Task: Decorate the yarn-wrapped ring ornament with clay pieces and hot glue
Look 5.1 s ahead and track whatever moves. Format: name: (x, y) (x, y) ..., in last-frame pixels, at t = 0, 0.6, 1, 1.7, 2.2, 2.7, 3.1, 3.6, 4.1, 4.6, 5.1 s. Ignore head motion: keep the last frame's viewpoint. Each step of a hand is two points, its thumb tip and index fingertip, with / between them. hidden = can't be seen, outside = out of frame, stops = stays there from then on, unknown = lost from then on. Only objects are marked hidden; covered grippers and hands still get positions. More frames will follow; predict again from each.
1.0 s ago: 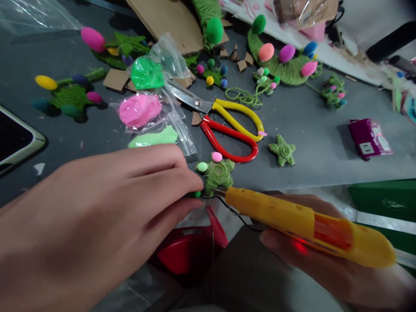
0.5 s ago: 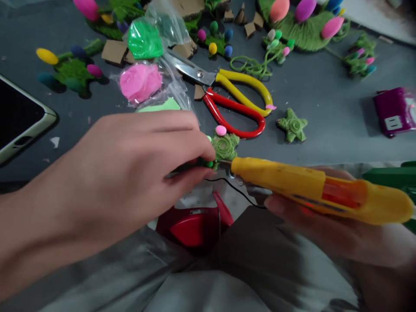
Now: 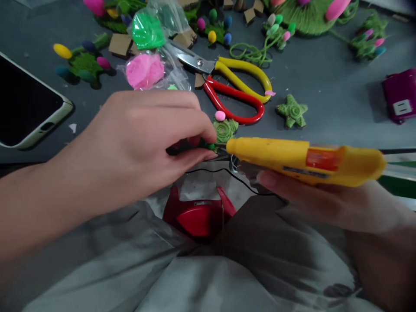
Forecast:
yellow hot glue gun: (306, 161) (298, 154) (295, 154) (306, 151) (307, 149) (304, 149) (311, 147) (313, 143) (330, 133) (365, 75) (341, 68)
small green clay ball: (212, 147) (218, 153) (215, 149) hidden hidden hidden hidden hidden (205, 137) stops
left hand: (216, 143)/(208, 143) (222, 155)/(212, 155) (217, 155)/(208, 152) (218, 152)/(223, 142) (214, 154)/(219, 146) (220, 157)/(218, 154) (217, 155)/(221, 148) (210, 150)/(209, 145) (195, 142)/(201, 132) (194, 143)/(195, 126) (185, 141)/(195, 129)
right hand: (257, 180)/(250, 177) (266, 180)/(255, 163) (269, 181)/(256, 165) (277, 176)/(264, 159) (280, 168)/(269, 156) (279, 171)/(264, 158) (287, 167)/(273, 166) (293, 161)/(278, 167) (308, 147)/(290, 149) (340, 88)/(334, 96) (320, 83)/(326, 87)

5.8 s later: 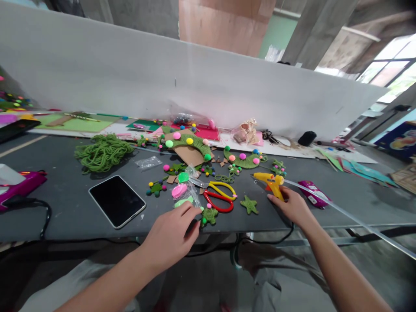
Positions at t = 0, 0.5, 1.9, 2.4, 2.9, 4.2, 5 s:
rectangular pink clay packet: (212, 124) (212, 124) (211, 121) (209, 118) (193, 130) (218, 212) (219, 212)
left hand: (195, 221)/(201, 217) (195, 220)/(201, 216) (210, 123)/(209, 120) (208, 120)/(207, 116) (192, 130)/(187, 134) (207, 212)/(205, 219) (205, 213)/(207, 221)

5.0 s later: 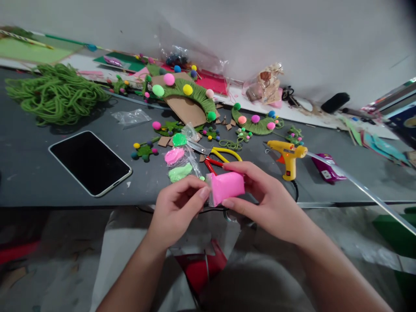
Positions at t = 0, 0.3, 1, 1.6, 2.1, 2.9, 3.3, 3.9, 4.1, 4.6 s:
rectangular pink clay packet: (227, 187) (223, 191) (218, 198) (220, 188) (207, 176) (227, 178) (217, 188) (220, 183) (222, 182) (227, 190)
clear bag of purple clay: (113, 62) (113, 62) (113, 62) (113, 62) (136, 93) (196, 174) (187, 186) (193, 180) (196, 178) (198, 183)
left hand: (209, 188)/(209, 197) (203, 188)/(202, 199) (211, 198)/(204, 215) (106, 53)/(100, 49) unknown
right hand: (225, 202)/(224, 170) (223, 208)/(217, 179) (214, 219)/(204, 181) (220, 203)/(203, 176) (204, 193)/(191, 168) (212, 194)/(215, 172) (205, 205)/(203, 180) (209, 197)/(207, 178) (211, 199)/(208, 180) (216, 207)/(213, 185)

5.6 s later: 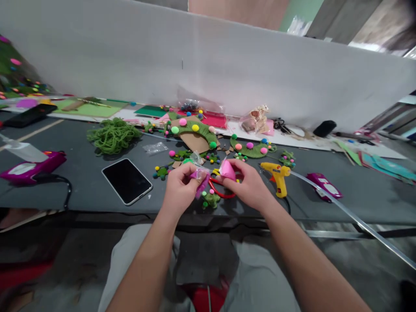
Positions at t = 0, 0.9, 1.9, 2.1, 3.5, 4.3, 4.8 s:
rectangular pink clay packet: (228, 170) (253, 161) (245, 167) stops
clear bag of purple clay: (200, 179) (230, 185) (229, 186) (231, 186) (225, 185) (226, 184) (226, 181)
left hand: (208, 169)/(199, 180) (236, 176)/(234, 177) (235, 194)/(239, 176) (236, 195)/(239, 176) (240, 191)/(234, 178) (236, 183)/(235, 180) (233, 179)/(231, 175)
right hand: (217, 178)/(221, 167) (247, 166)/(250, 151) (244, 186)/(238, 183) (242, 185)/(237, 184) (242, 187)/(241, 188) stops

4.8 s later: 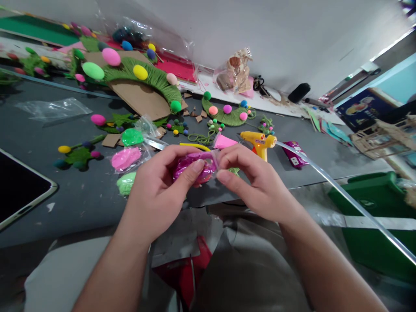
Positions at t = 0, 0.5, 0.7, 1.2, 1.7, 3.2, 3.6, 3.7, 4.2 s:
clear bag of purple clay: (195, 167) (197, 168) (196, 169) (198, 167) (196, 166) (207, 172) (200, 169) (202, 168) (206, 167)
left hand: (207, 163)/(203, 155) (204, 169)/(203, 154) (204, 173)/(205, 156) (214, 182)/(209, 157) (212, 170)/(209, 162) (207, 159)/(213, 172) (198, 153)/(204, 162) (201, 154)/(205, 161) (214, 163)/(214, 161)
right hand: (217, 176)/(222, 176) (217, 172)/(224, 179) (214, 172)/(221, 178) (214, 173)/(225, 173) (229, 175)/(222, 175) (210, 179)/(216, 177) (217, 170)/(222, 172) (218, 170)/(219, 172) (213, 174)/(212, 167)

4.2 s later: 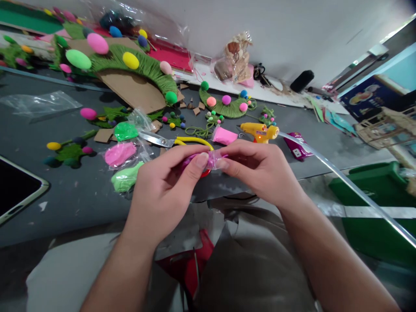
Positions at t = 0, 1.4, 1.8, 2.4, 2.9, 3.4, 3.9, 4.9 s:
clear bag of purple clay: (205, 161) (164, 140) (92, 138) stops
small purple clay piece: hidden (233, 141) (216, 158) (209, 150) (207, 148) (204, 152) (203, 154) hidden
left hand: (212, 155)/(212, 154) (167, 140)/(160, 122) (141, 144)/(89, 88) (206, 168)/(214, 156) (207, 161)/(212, 146) (204, 156)/(209, 151) (206, 157)/(207, 150) (198, 159)/(202, 156)
right hand: (212, 168)/(210, 160) (234, 144)/(232, 141) (218, 161)/(218, 163) (211, 153)/(209, 146) (206, 151)/(204, 145) (209, 149)/(207, 144) (209, 150)/(213, 139) (203, 174)/(190, 152)

